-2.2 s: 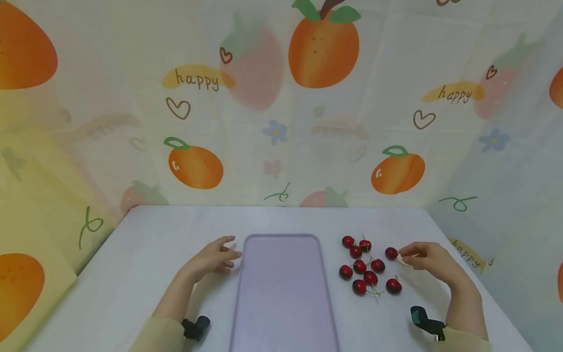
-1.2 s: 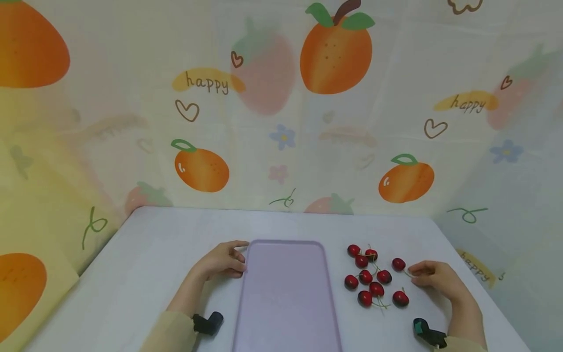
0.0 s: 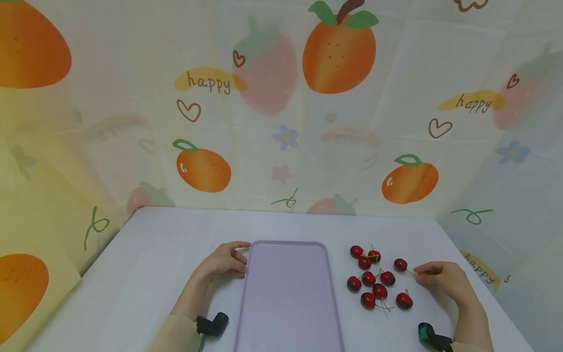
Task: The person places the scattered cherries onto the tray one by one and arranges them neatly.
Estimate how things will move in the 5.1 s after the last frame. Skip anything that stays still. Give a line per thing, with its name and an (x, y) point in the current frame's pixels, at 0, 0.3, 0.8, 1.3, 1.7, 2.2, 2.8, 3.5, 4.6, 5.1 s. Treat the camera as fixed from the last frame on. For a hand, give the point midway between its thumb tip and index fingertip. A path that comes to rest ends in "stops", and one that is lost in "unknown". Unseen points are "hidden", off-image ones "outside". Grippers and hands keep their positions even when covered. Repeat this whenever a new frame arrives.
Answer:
red cherry with stem: (400, 265) (400, 260) (385, 248) (353, 244) (325, 243) (299, 242) (279, 243) (262, 248) stops
right hand: (408, 273) (409, 266) (395, 254) (364, 248) (336, 244) (310, 241) (290, 242) (273, 246) stops

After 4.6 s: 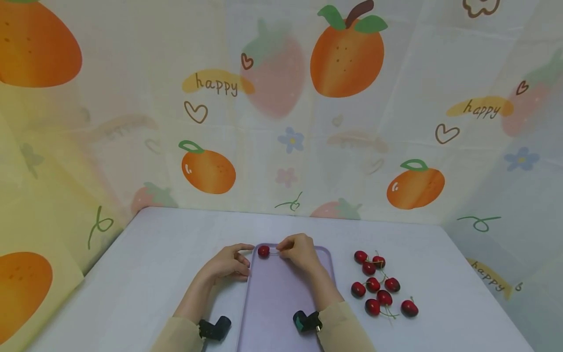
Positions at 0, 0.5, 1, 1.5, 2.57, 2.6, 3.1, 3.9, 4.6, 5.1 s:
right hand: (274, 250) (276, 247) (280, 240) (294, 234) (356, 228) (359, 228) (391, 245) (405, 282) (405, 297) (403, 299)

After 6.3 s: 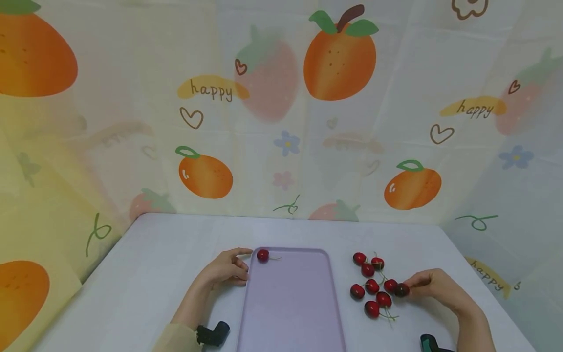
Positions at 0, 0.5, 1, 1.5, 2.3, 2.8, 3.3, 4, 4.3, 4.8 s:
red cherry with stem: (401, 289) (392, 280) (370, 270) (347, 265) (316, 253) (297, 254) (280, 256) (264, 265) (263, 269) (262, 272)
right hand: (399, 289) (389, 279) (369, 270) (345, 263) (316, 253) (298, 252) (281, 255) (267, 263) (264, 267) (264, 270)

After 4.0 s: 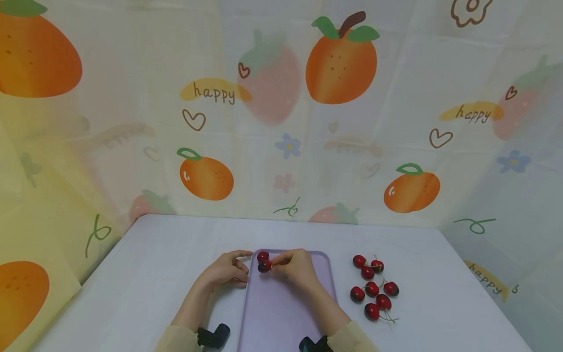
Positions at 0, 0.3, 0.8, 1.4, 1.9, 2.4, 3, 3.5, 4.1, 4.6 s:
red cherry with stem: (265, 267) (263, 271) (262, 273) (262, 279) stops
right hand: (267, 265) (264, 269) (264, 272) (264, 274) (265, 270) (275, 260) (292, 251) (308, 246) (338, 243) (365, 244)

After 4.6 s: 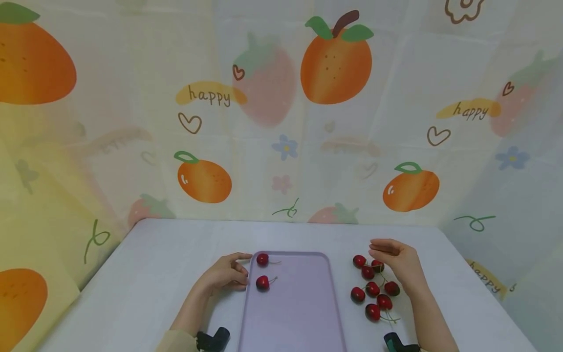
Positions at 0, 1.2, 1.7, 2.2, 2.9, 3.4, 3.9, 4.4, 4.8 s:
red cherry with stem: (392, 288) (392, 288) (392, 288) (392, 289) (391, 284) (390, 279) (366, 274) (337, 278) (316, 276)
right hand: (364, 244) (373, 264) (372, 267) (375, 266) (391, 263) (392, 258) (370, 252) (340, 254) (322, 255)

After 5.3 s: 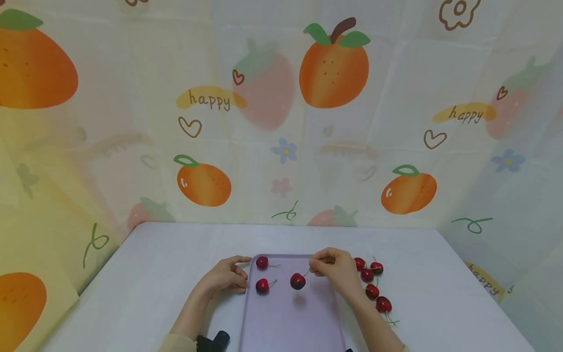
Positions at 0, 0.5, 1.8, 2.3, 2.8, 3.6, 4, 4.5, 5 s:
red cherry with stem: (297, 282) (284, 291) (267, 309) stops
right hand: (306, 260) (292, 269) (279, 291) (279, 292) (278, 293) (281, 284) (290, 275) (313, 264) (342, 260)

